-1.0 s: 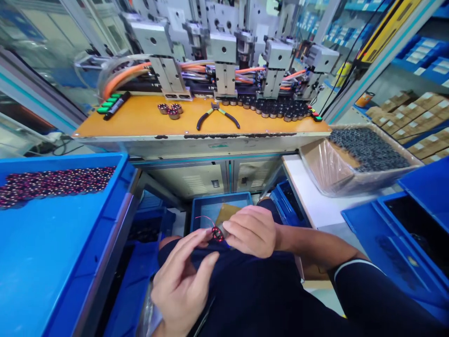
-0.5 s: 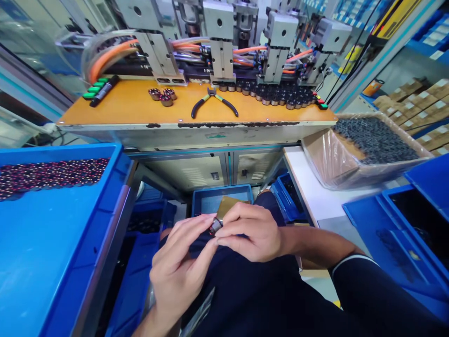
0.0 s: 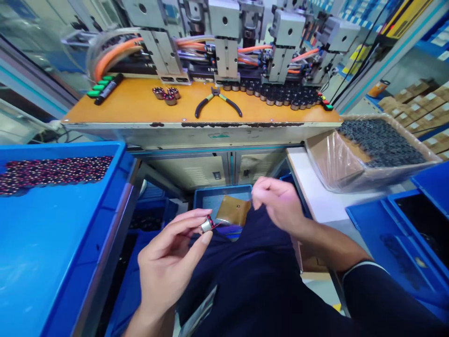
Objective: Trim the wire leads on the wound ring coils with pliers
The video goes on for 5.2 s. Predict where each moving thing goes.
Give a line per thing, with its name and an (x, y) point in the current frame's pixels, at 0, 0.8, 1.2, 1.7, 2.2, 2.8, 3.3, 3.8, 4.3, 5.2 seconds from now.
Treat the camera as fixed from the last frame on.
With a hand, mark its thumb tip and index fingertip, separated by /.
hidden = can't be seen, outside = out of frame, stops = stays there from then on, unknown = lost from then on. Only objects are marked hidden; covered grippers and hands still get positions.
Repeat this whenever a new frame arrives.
red wound ring coil: (208, 225) (202, 232) (176, 231) (177, 229) (194, 222) (195, 231) (199, 233) (199, 232) (199, 238) (178, 246)
black and green pliers: (217, 97) (217, 97) (213, 91) (238, 151) (237, 244) (228, 243) (234, 227) (236, 245) (233, 251) (244, 231)
left hand: (209, 234)/(208, 223) (201, 248)/(205, 242) (181, 247)/(175, 240) (178, 244)/(172, 237) (192, 234)/(192, 227) (191, 242)/(191, 237) (195, 245)/(195, 241) (200, 247)/(172, 243) (197, 254)/(171, 252) (175, 254)/(173, 217)
right hand: (249, 198)/(252, 204) (211, 195)/(220, 197) (192, 108)/(216, 90) (249, 171)/(234, 147) (248, 261)/(225, 235) (241, 260)/(216, 234) (246, 250)/(223, 224) (258, 273)/(231, 233) (254, 280)/(220, 240) (257, 260)/(234, 226)

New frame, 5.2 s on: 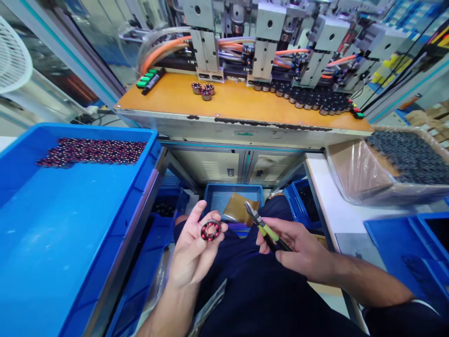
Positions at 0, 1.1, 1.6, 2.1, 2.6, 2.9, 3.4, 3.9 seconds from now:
red wound ring coil: (210, 230) (175, 253) (60, 194) (54, 170) hidden hidden hidden hidden
black and green pliers: (264, 227) (252, 96) (254, 100) (255, 102) (252, 101) (248, 100) (249, 100) (249, 97)
red wound ring coil: (206, 95) (206, 95) (206, 95) (206, 95) (206, 95) (206, 95) (200, 93) (185, 133)
left hand: (207, 237)/(206, 203) (166, 261)/(170, 242) (86, 191)/(80, 191) (75, 165)/(58, 165) (85, 159)/(53, 151) (114, 145)/(83, 125) (211, 99)/(193, 83) (194, 146)/(157, 122)
right hand: (274, 258)/(255, 221) (254, 106)/(257, 100) (256, 108)/(260, 99) (257, 108)/(259, 99) (251, 107)/(254, 104) (246, 108)/(248, 105) (245, 106)/(250, 104) (246, 100)/(250, 96)

